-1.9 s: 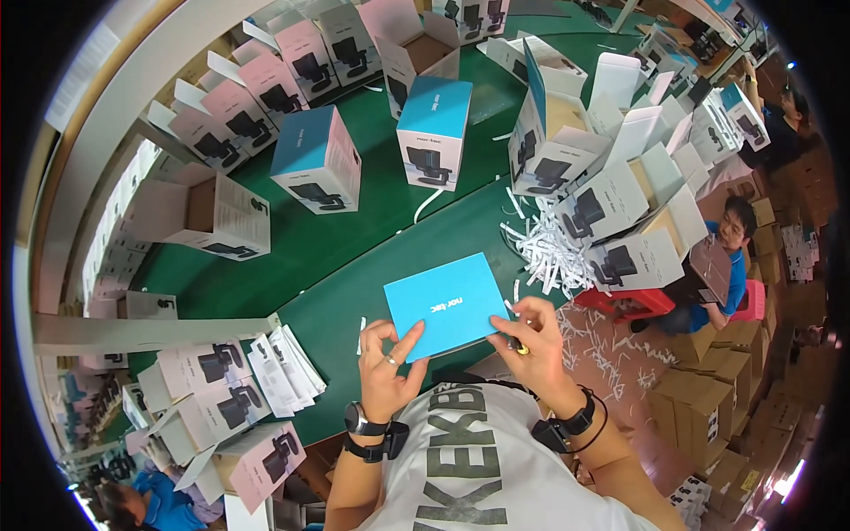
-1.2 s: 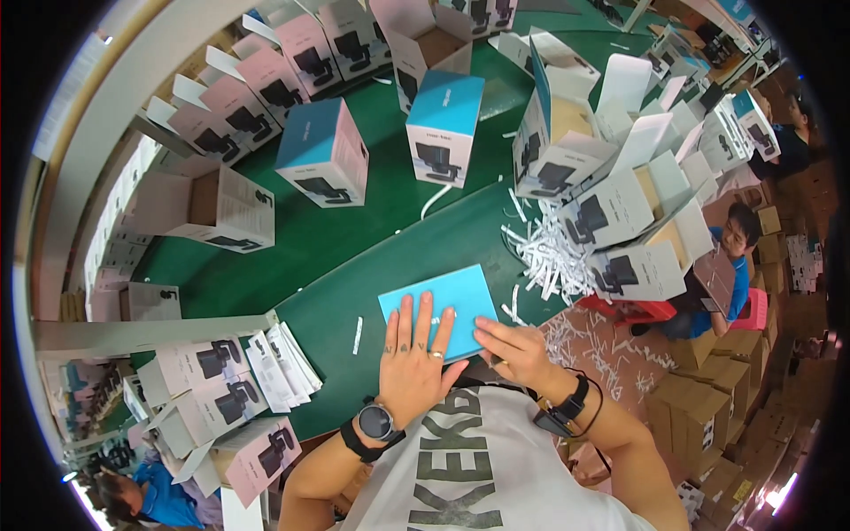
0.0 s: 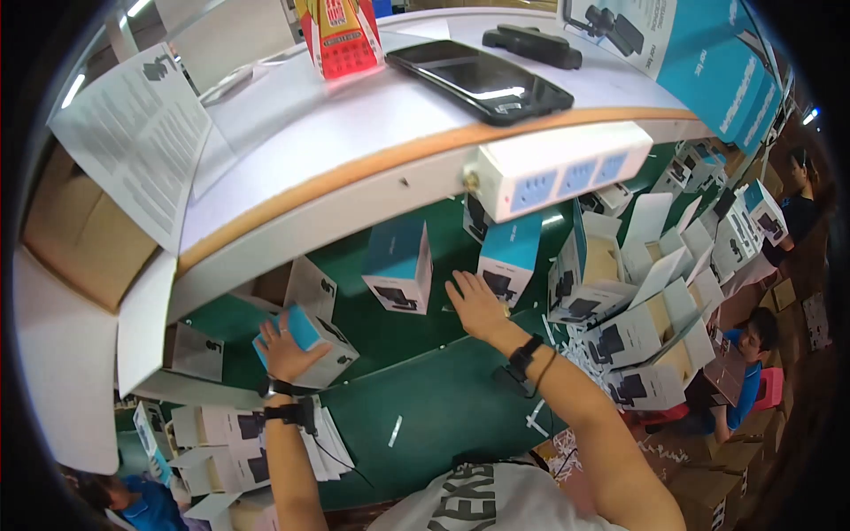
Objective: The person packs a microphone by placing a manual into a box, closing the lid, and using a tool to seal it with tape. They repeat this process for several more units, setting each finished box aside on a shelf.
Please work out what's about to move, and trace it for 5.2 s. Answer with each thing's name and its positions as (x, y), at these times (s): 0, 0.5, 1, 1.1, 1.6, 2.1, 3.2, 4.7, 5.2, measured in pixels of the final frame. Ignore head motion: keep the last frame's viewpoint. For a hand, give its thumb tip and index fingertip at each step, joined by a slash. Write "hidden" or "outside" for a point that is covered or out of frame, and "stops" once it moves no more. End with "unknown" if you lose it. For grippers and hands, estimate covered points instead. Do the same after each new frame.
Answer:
teal-lidded microphone box: (305, 348) (319, 341) (308, 340) (293, 344) (303, 317) stops
teal-lidded microphone box: (475, 216) (489, 232) (440, 276) (428, 294) (418, 383) stops
teal-lidded microphone box: (608, 199) (608, 199) (608, 199) (608, 199) (608, 199) (608, 199) (599, 196) (759, 262) (712, 293)
yellow utility knife: (505, 308) (485, 302) (463, 294) (438, 336) (511, 445) hidden hidden hidden hidden
left hand: (327, 350)/(289, 314) (340, 342)/(297, 307) (320, 344)/(282, 309) (321, 347)/(288, 317) (374, 421)/(330, 384) (585, 172)/(586, 157) (590, 186)/(574, 184) (730, 252)/(734, 253) (704, 224)/(708, 216)
right hand: (464, 303)/(453, 283) (492, 220)/(496, 215) (449, 291)/(454, 285) (430, 332)/(436, 326) (497, 450)/(491, 440) (594, 453)/(592, 450) (606, 471)/(601, 472) (745, 302)/(759, 291) (707, 331)/(709, 328)

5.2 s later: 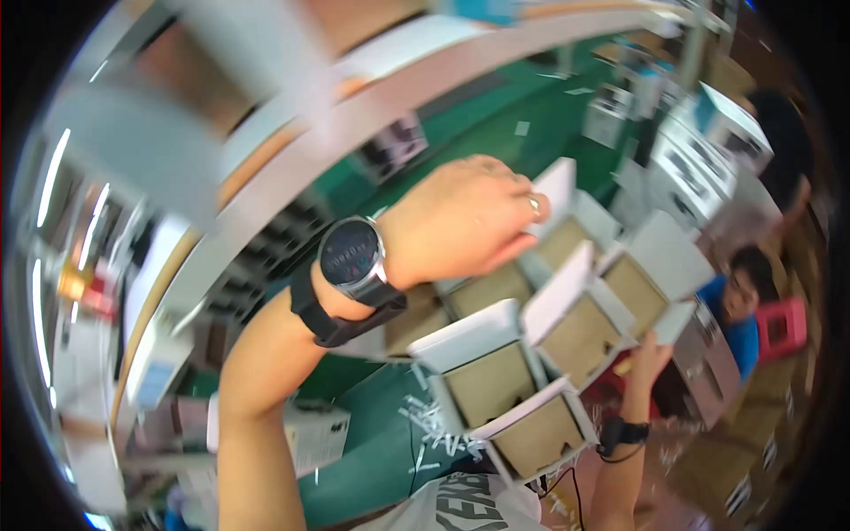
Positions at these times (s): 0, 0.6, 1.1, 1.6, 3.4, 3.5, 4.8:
teal-lidded microphone box: (305, 429) (305, 429) (305, 429) (305, 429) (305, 429) (305, 429) (345, 454)
teal-lidded microphone box: (412, 319) (394, 321) (419, 316) (437, 321) stops
yellow utility knife: hidden hidden hidden hidden (424, 472) (422, 472) (328, 439)
left hand: (509, 242)/(517, 224) (355, 328)/(333, 288) (377, 319)/(383, 311) (322, 360)/(314, 370) (294, 496)/(275, 491) (292, 495)/(272, 490) (350, 492)/(313, 462)
right hand: (648, 330)/(656, 321) (564, 430)/(564, 418) (568, 468)/(570, 462) (537, 464)/(536, 454) (417, 479)/(416, 472) (414, 479)/(413, 472) (329, 444)/(325, 437)

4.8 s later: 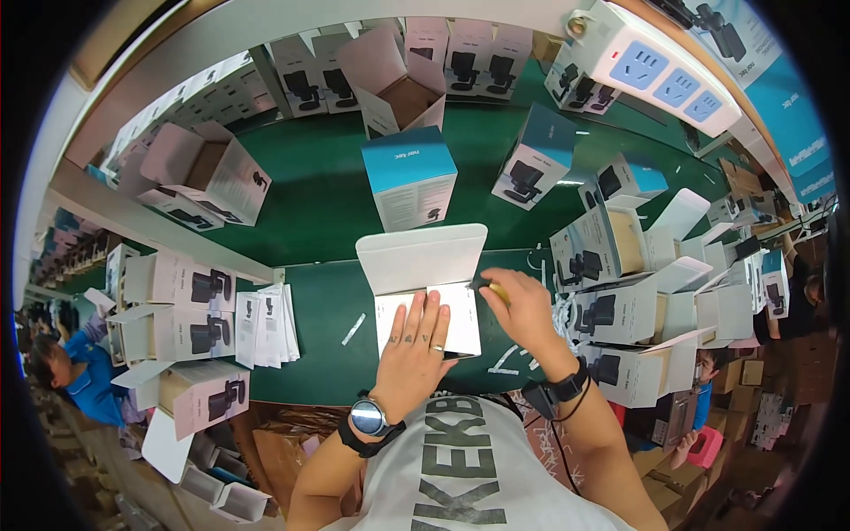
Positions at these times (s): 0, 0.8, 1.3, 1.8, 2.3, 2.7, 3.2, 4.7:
teal-lidded microphone box: (428, 316) (427, 318) (433, 319) (424, 321) (418, 321) (412, 321) (401, 346) (384, 329)
yellow utility knife: (493, 288) (496, 324) (522, 343) (407, 298) (374, 317) (537, 316) (478, 347) (465, 377)
left hand: (451, 366)/(446, 308) (458, 366)/(447, 310) (460, 364)/(450, 313) (440, 370)/(442, 336) (435, 377)/(437, 353) (425, 369)/(436, 335) (421, 383)/(421, 350) (373, 366)/(363, 334)
right hand: (487, 295)/(490, 284) (486, 324)/(492, 316) (512, 347)/(518, 340) (409, 302)/(406, 295) (374, 322)/(372, 313) (521, 316)/(519, 282) (458, 355)/(436, 333) (440, 363)/(441, 345)

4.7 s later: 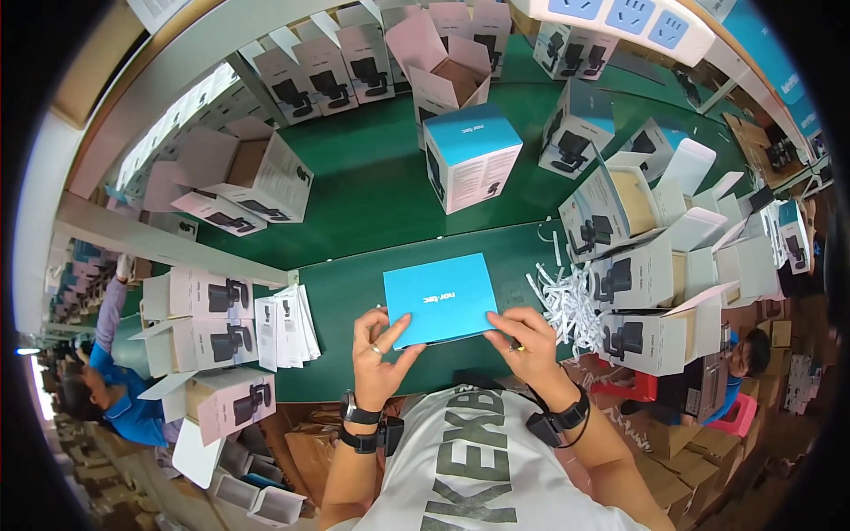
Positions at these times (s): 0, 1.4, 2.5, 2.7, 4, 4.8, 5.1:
teal-lidded microphone box: (441, 300) (432, 266) (390, 145) stops
teal-lidded microphone box: (449, 77) (449, 77) (422, 136) (420, 157) (437, 307) stops
yellow utility knife: (515, 345) (500, 317) (533, 333) (526, 313) hidden (515, 334) (527, 295)
left hand: (419, 348)/(408, 314) (419, 325)/(414, 258) (373, 157)/(380, 147) (358, 211)/(377, 201) (376, 348)/(360, 331) (384, 340)/(371, 329) (403, 341)/(365, 305)
right hand: (487, 335)/(489, 316) (482, 312)/(480, 297) (521, 328)/(514, 322) (506, 318)/(508, 301) (476, 330)/(487, 305) (500, 341)/(501, 321) (505, 308)/(504, 292)

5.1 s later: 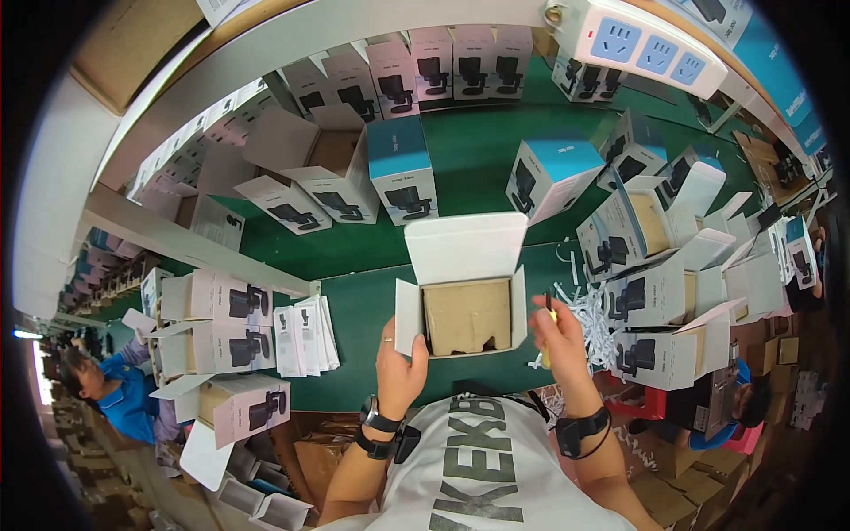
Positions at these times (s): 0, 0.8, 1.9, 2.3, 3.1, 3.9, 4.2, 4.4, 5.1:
teal-lidded microphone box: (465, 313) (469, 315) (466, 317) (470, 318) (463, 312) (453, 328) (450, 323) (451, 321) (469, 315)
yellow utility knife: (551, 312) (532, 307) (535, 325) (533, 313) (476, 332) (469, 337) (529, 351) (509, 367) (521, 363)
left hand: (433, 349)/(400, 313) (495, 360)/(485, 308) (496, 363)/(484, 314) (494, 363)/(486, 321) (471, 365)/(479, 331) (454, 370)/(458, 340) (443, 351)/(427, 314) (437, 354)/(417, 311) (457, 360)/(464, 323)
right hand: (530, 323)/(530, 308) (523, 304)/(528, 296) (520, 338)/(525, 332) (522, 320)/(527, 305) (469, 339)/(467, 324) (467, 343)/(458, 320) (492, 368)/(492, 329) (486, 377)/(490, 337) (508, 359)/(516, 326)

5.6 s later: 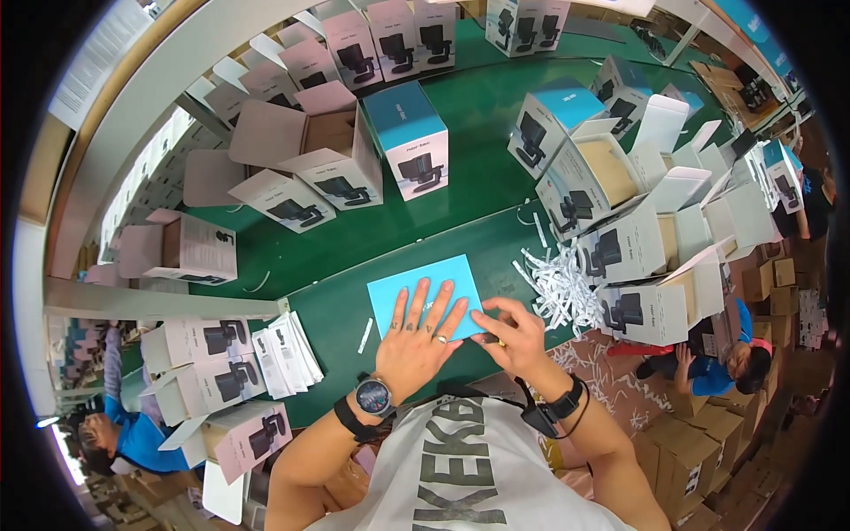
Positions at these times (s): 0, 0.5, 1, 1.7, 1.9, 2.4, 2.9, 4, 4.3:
teal-lidded microphone box: (425, 303) (341, 274) (249, 236) (260, 229) stops
teal-lidded microphone box: (337, 155) (337, 155) (337, 155) (407, 295) (398, 327) (426, 306) (423, 313) stops
yellow utility knife: (498, 342) (508, 318) (521, 345) (497, 301) hidden hidden hidden (496, 306) (500, 297)
white folded manual: hidden hidden hidden hidden (248, 370) (265, 356) (359, 362) (365, 326) (375, 328)
left hand: (456, 347)/(468, 304) (347, 299)/(311, 255) (208, 222)/(185, 228) (346, 335)/(360, 312) (323, 352)/(299, 331) (281, 369)/(280, 376) (372, 358)/(332, 336) (386, 355)/(349, 338) (390, 353)/(351, 335)
right hand: (480, 340)/(475, 315) (494, 315)/(487, 308) (507, 334)/(500, 337) (470, 305)/(477, 276) (445, 316)/(450, 288) (481, 305)/(486, 282) (476, 322)/(484, 293) (478, 317)/(481, 295) (479, 310)/(480, 287)

